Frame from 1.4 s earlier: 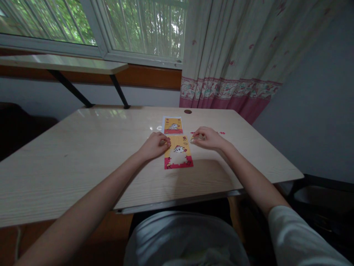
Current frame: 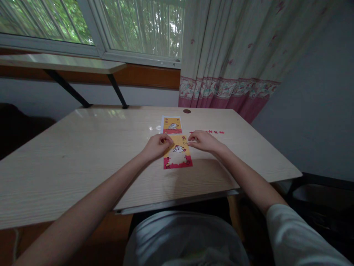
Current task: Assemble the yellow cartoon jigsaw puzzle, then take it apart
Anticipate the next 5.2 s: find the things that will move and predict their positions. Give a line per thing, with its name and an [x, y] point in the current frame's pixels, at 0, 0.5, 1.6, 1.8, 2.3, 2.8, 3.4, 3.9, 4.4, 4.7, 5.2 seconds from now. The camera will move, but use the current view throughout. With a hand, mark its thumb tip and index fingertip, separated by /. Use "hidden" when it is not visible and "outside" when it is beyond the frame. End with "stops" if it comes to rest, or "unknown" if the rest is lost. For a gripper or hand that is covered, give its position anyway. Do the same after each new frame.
yellow and white puzzle piece: [188, 142] [189, 142] [179, 140] [180, 140] [180, 141] [185, 147] [184, 151] [183, 151] [183, 152] [183, 152] hidden
left hand: [171, 142]/[172, 144] [172, 143]/[173, 145] [174, 142]/[174, 143] [173, 142]/[174, 144] [175, 144]/[175, 145] [169, 147]/[174, 147] [171, 154]/[179, 155] [171, 155]/[179, 155] [171, 155]/[179, 155] [168, 150]/[174, 149] [165, 147]/[170, 147]
right hand: [188, 143]/[189, 142] [188, 143]/[189, 143] [180, 140]/[181, 139] [182, 139]/[182, 138] [184, 141]/[183, 141] [186, 148]/[185, 148] [188, 152]/[187, 153] [187, 152]/[186, 152] [187, 152]/[186, 152] [189, 148]/[189, 148] [214, 132]/[214, 133]

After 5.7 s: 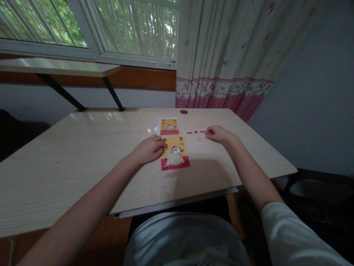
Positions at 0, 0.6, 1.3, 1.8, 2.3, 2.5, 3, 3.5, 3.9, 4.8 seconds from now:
white black-lined puzzle piece: [206, 137] [206, 136] [176, 145] [174, 146] [173, 143] [174, 142] [176, 146] [171, 154] stops
left hand: [162, 149]/[167, 149] [163, 149]/[167, 149] [168, 151]/[172, 151] [173, 147]/[173, 150] [172, 145]/[171, 148] [171, 143]/[171, 145] [167, 145]/[167, 143] [165, 152]/[164, 141] stops
right hand: [207, 137]/[207, 136] [207, 137]/[205, 135] [177, 145]/[179, 142] [175, 145]/[177, 143] [177, 143]/[177, 142] [178, 142]/[178, 142] [177, 147]/[176, 147] [174, 155]/[173, 155] [174, 155]/[173, 156] [211, 133]/[211, 135]

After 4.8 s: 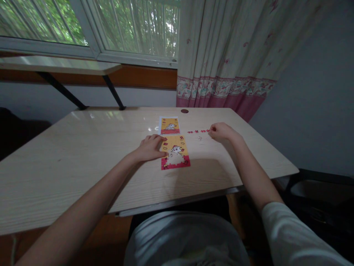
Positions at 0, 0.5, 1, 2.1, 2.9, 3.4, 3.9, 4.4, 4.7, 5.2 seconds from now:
mostly yellow puzzle piece: [212, 138] [212, 138] [211, 138] [203, 136] [174, 142] [174, 143] [175, 143] [184, 143] [178, 151] [177, 153]
left hand: [167, 154]/[165, 140] [167, 153]/[165, 140] [167, 148]/[165, 141] [165, 149]/[165, 141] [172, 142]/[171, 145] [171, 143]/[171, 145] [171, 142]/[172, 145] [170, 150]/[172, 151] stops
right hand: [211, 132]/[212, 134] [212, 140]/[214, 140] [212, 140]/[213, 140] [204, 139]/[205, 139] [176, 144]/[177, 142] [177, 146]/[175, 141] [177, 146]/[177, 142] [186, 144]/[186, 142] [181, 152]/[180, 149] [179, 155]/[178, 153]

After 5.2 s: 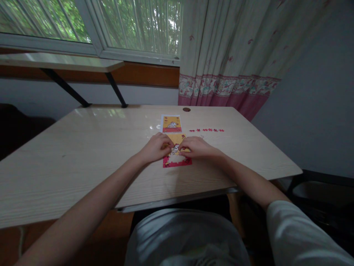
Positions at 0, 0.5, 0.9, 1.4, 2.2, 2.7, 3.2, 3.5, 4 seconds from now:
mostly yellow puzzle piece: [179, 151] [178, 152] [178, 152] [191, 142] [183, 146] [184, 146] [182, 150] stops
left hand: [169, 148]/[173, 148] [169, 148]/[173, 149] [169, 148]/[173, 150] [176, 155]/[177, 154] [179, 151]/[177, 154] [178, 151]/[177, 153] [178, 150]/[177, 150] [180, 151]/[178, 150] [176, 150]/[179, 150]
right hand: [181, 154]/[180, 151] [180, 154]/[178, 153] [181, 156]/[179, 153] [194, 144]/[194, 143] [186, 148]/[185, 149] [186, 148]/[185, 149] [183, 155]/[185, 148] [182, 154]/[185, 149] [183, 151]/[183, 150]

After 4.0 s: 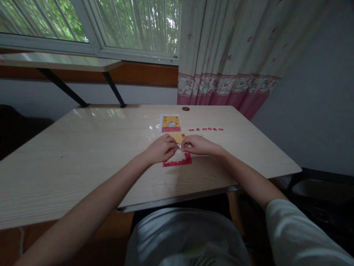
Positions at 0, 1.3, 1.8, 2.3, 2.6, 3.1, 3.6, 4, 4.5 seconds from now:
mostly yellow puzzle piece: [181, 149] [182, 149] [182, 146] [178, 144] [180, 141] [179, 141] [183, 140] [190, 142] [190, 142]
left hand: [175, 150]/[178, 150] [171, 148]/[178, 149] [170, 148]/[178, 149] [175, 144]/[176, 146] [174, 144]/[175, 146] [172, 143]/[174, 146] [176, 146]/[177, 148] [179, 155]/[184, 149] [175, 149]/[179, 145]
right hand: [183, 150]/[183, 150] [184, 152]/[183, 152] [183, 148]/[183, 148] [180, 145]/[179, 142] [181, 144]/[178, 139] [181, 143]/[180, 142] [186, 140]/[185, 141] [206, 132]/[205, 133] [206, 137]/[206, 138]

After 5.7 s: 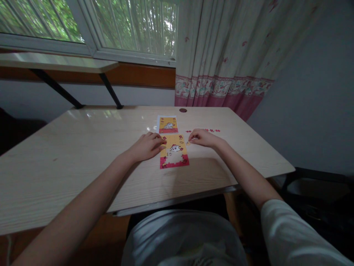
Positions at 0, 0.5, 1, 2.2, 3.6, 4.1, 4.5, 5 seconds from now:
white patterned puzzle piece: [198, 138] [198, 138] hidden [188, 144] [172, 142] [178, 147] [178, 151] [177, 151]
left hand: [163, 147]/[165, 143] [159, 149]/[161, 143] [158, 151]/[159, 140] [160, 149]/[162, 141] [169, 141]/[169, 144] [166, 148]/[172, 149] [167, 154]/[176, 156] [165, 153]/[173, 154]
right hand: [191, 142]/[189, 142] [218, 130]/[217, 131] [192, 141]/[191, 139] [191, 146]/[186, 144] [177, 142]/[175, 141] [181, 150]/[180, 151] [182, 153]/[181, 154] [183, 153]/[181, 156]

